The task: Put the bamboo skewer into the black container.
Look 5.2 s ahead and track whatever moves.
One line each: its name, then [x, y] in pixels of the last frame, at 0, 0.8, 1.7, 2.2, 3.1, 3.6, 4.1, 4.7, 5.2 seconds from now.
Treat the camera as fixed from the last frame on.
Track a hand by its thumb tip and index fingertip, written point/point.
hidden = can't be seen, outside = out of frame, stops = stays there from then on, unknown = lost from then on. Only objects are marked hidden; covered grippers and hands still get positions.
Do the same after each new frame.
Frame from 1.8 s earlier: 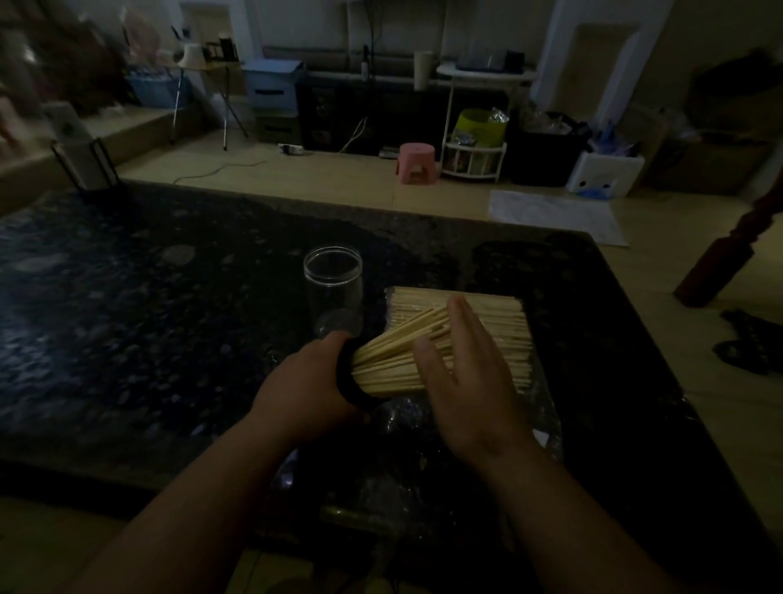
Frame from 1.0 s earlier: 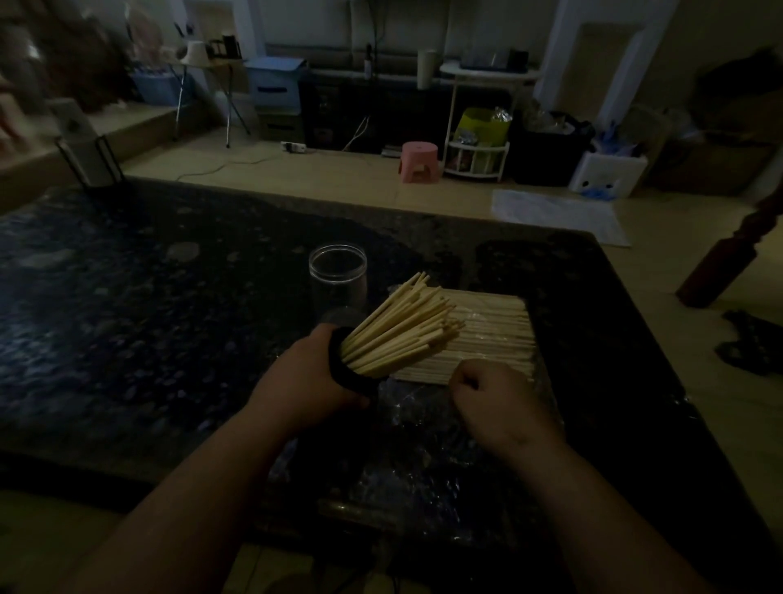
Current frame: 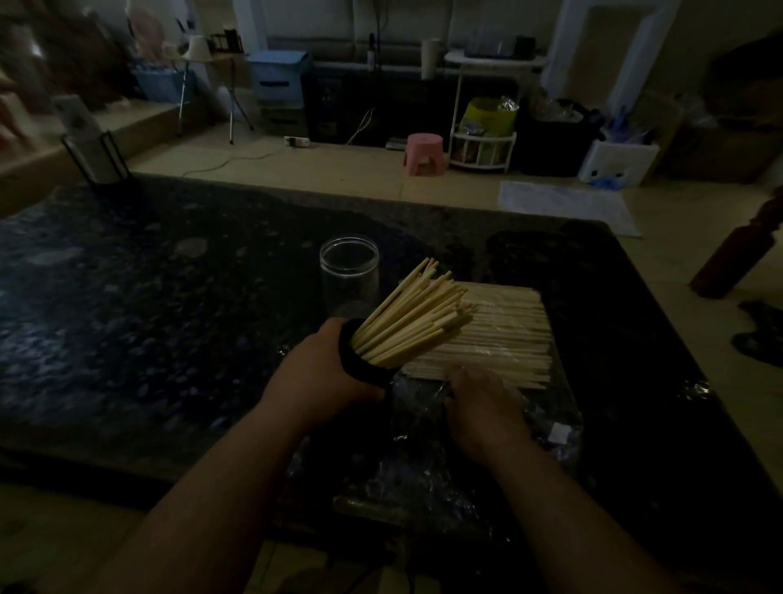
small bunch of bamboo skewers: [477, 381] [477, 403] [510, 395] [516, 334] [502, 319] [443, 335] [431, 336] hidden hidden
left hand: [387, 388]/[363, 318] [385, 390]/[362, 318] [387, 393]/[362, 320] [387, 397]/[368, 321] [389, 400]/[378, 324] [392, 402]/[381, 332] [391, 405]/[378, 329] [393, 396]/[373, 328] [390, 393]/[366, 323]
right hand: [448, 394]/[448, 358] [450, 402]/[446, 400] [453, 385]/[467, 385] [494, 332]/[511, 336] [486, 290]/[480, 314] [479, 306]/[476, 308] [459, 313]/[472, 270] [501, 307]/[489, 297] [469, 406]/[467, 423]

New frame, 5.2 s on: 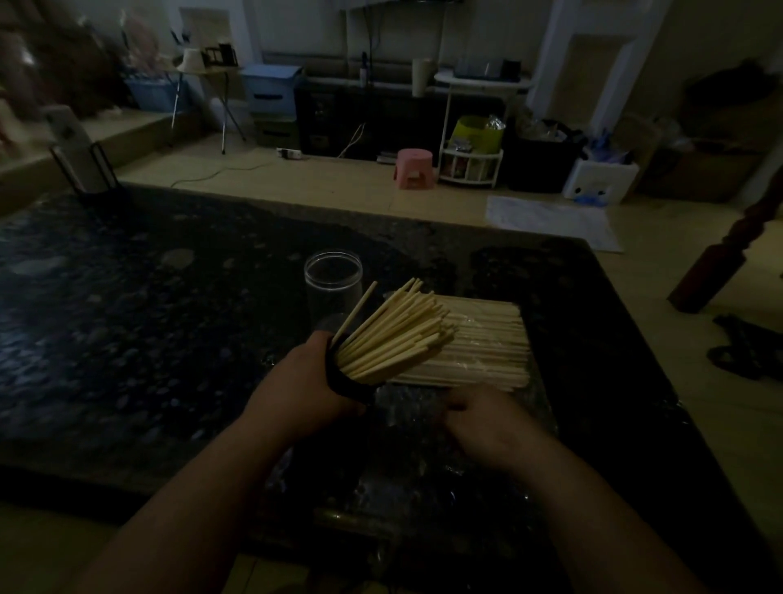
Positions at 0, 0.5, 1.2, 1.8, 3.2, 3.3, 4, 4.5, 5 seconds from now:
small bunch of bamboo skewers: hidden hidden [453, 400] [464, 422] [497, 331] [507, 320] [446, 340] [415, 353] hidden
left hand: [369, 405]/[348, 336] [366, 400]/[345, 333] [366, 403]/[345, 335] [364, 404]/[346, 334] [369, 414]/[356, 342] [369, 416]/[356, 341] [369, 420]/[361, 350] [369, 418]/[361, 349] [370, 414]/[357, 342]
right hand: [446, 417]/[445, 435] [427, 411]/[434, 366] [425, 401]/[424, 373] [425, 421]/[423, 406] [473, 312]/[477, 299] [488, 299]/[482, 289] [428, 328]/[450, 314] [471, 308]/[473, 278] [474, 310]/[461, 307]

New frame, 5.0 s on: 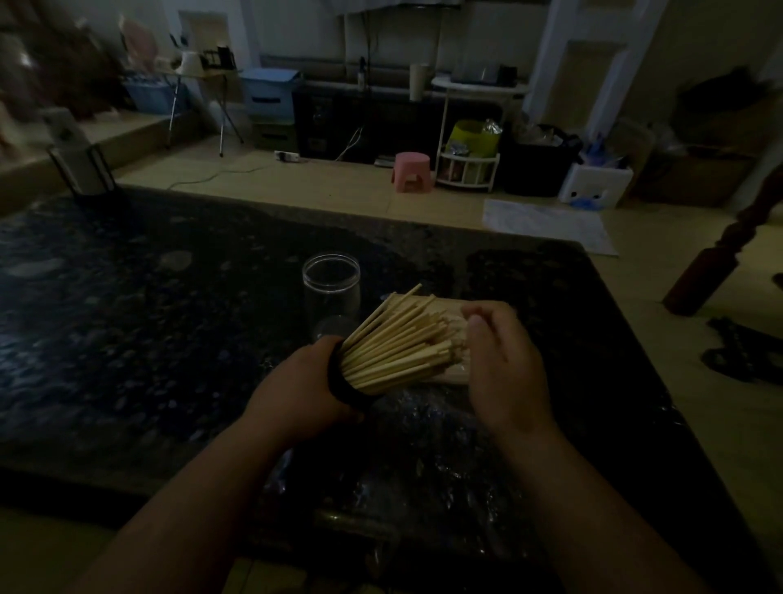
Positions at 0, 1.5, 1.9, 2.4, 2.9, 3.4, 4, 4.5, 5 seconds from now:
small bunch of bamboo skewers: hidden [450, 392] [454, 404] [460, 424] [467, 436] [487, 376] [499, 327] [546, 303] [468, 330]
left hand: [367, 416]/[355, 344] [363, 403]/[340, 337] [364, 403]/[342, 336] [364, 407]/[342, 337] [365, 406]/[345, 337] [372, 410]/[349, 341] [375, 412]/[356, 345] [371, 411]/[350, 340] [369, 414]/[356, 347]
right hand: [470, 312]/[457, 309] [428, 400]/[423, 376] [430, 409]/[430, 394] [422, 428]/[428, 409] [417, 428]/[421, 405] [447, 367]/[466, 378] [477, 306]/[475, 294] [519, 277]/[512, 282] [448, 310]/[447, 315]

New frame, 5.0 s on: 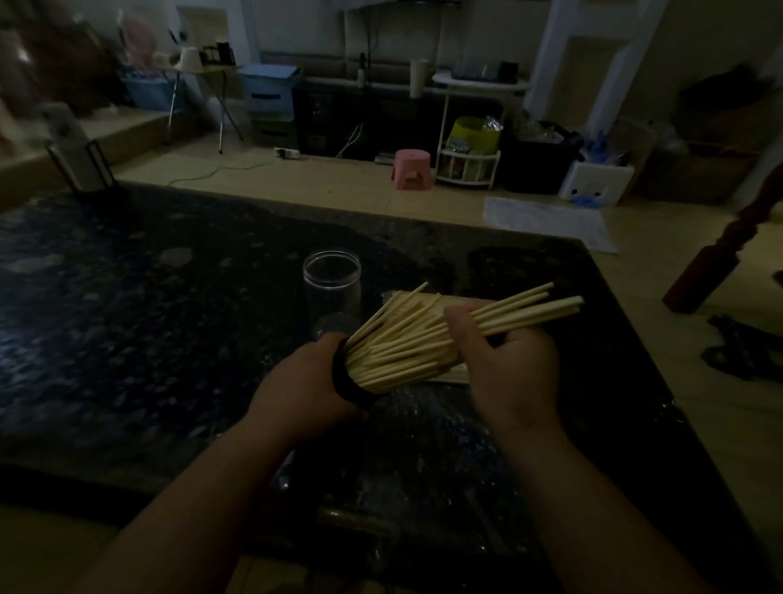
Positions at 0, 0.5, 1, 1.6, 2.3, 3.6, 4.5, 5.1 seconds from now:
small bunch of bamboo skewers: [471, 326] [415, 352] [406, 353] hidden hidden hidden hidden hidden
small bunch of bamboo skewers: hidden hidden hidden hidden hidden [452, 393] [461, 419] [485, 418]
left hand: [371, 410]/[357, 344] [372, 408]/[358, 343] [374, 410]/[360, 346] [374, 404]/[355, 336] [367, 400]/[343, 334] stops
right hand: [451, 306]/[450, 311] [474, 304]/[471, 299] [443, 318]/[436, 302] [464, 328]/[453, 302] [434, 417]/[432, 430] [424, 389]/[426, 376] [431, 420]/[422, 410] [430, 410]/[429, 394]

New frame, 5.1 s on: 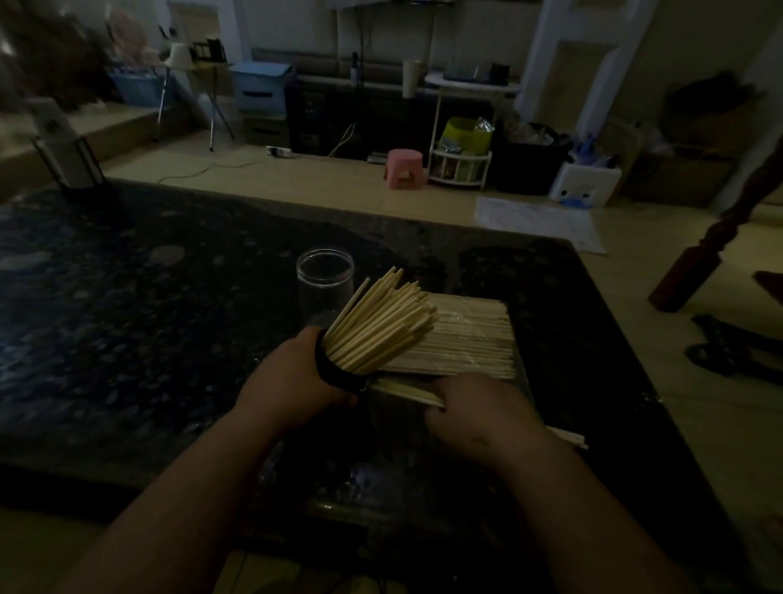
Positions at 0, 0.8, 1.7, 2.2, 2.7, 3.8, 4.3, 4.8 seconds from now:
small bunch of bamboo skewers: [475, 412] [485, 329] [455, 324] [411, 343] [396, 349] hidden hidden hidden
left hand: [359, 397]/[336, 330] [358, 402]/[341, 329] [363, 404]/[349, 333] [363, 408]/[353, 339] [361, 406]/[351, 336] [358, 396]/[335, 329] stops
right hand: [421, 404]/[420, 389] [466, 303]/[465, 301] [435, 299]/[428, 312] [440, 305]/[449, 287] [434, 309]/[436, 278] [424, 426]/[414, 390] [411, 396]/[418, 362] [423, 390]/[420, 364]

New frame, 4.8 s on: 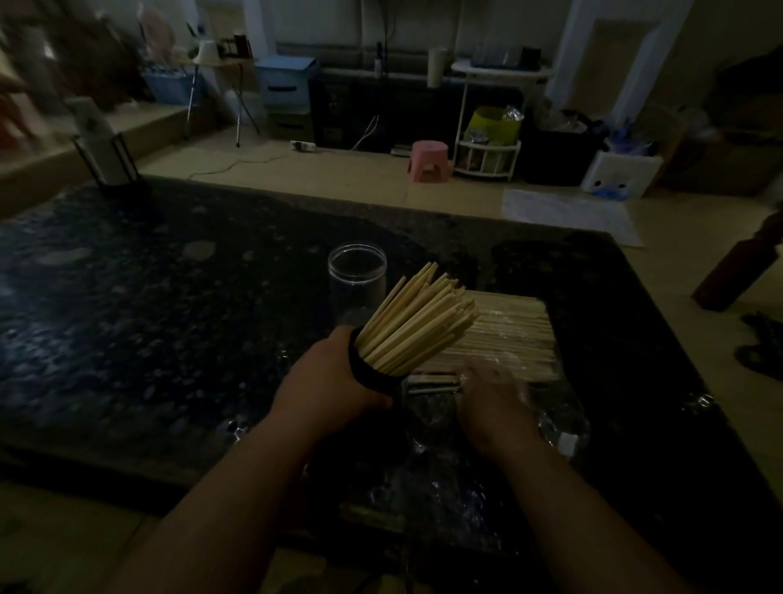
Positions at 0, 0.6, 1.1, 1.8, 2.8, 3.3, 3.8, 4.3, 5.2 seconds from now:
small bunch of bamboo skewers: [481, 383] [486, 400] [494, 416] [537, 343] [507, 321] [448, 340] [434, 345] hidden hidden
left hand: [396, 398]/[369, 329] [396, 398]/[370, 326] [394, 398]/[370, 327] [397, 405]/[373, 332] [398, 413]/[384, 335] [397, 412]/[386, 338] [397, 412]/[388, 340] [400, 405]/[377, 330] [393, 397]/[366, 325]
right hand: [458, 393]/[454, 365] [465, 403]/[461, 392] [466, 413]/[457, 396] [500, 334]/[516, 350] [490, 292]/[476, 309] [509, 295]/[478, 288] [462, 308]/[464, 281] [504, 333]/[498, 338] [452, 396]/[455, 366]

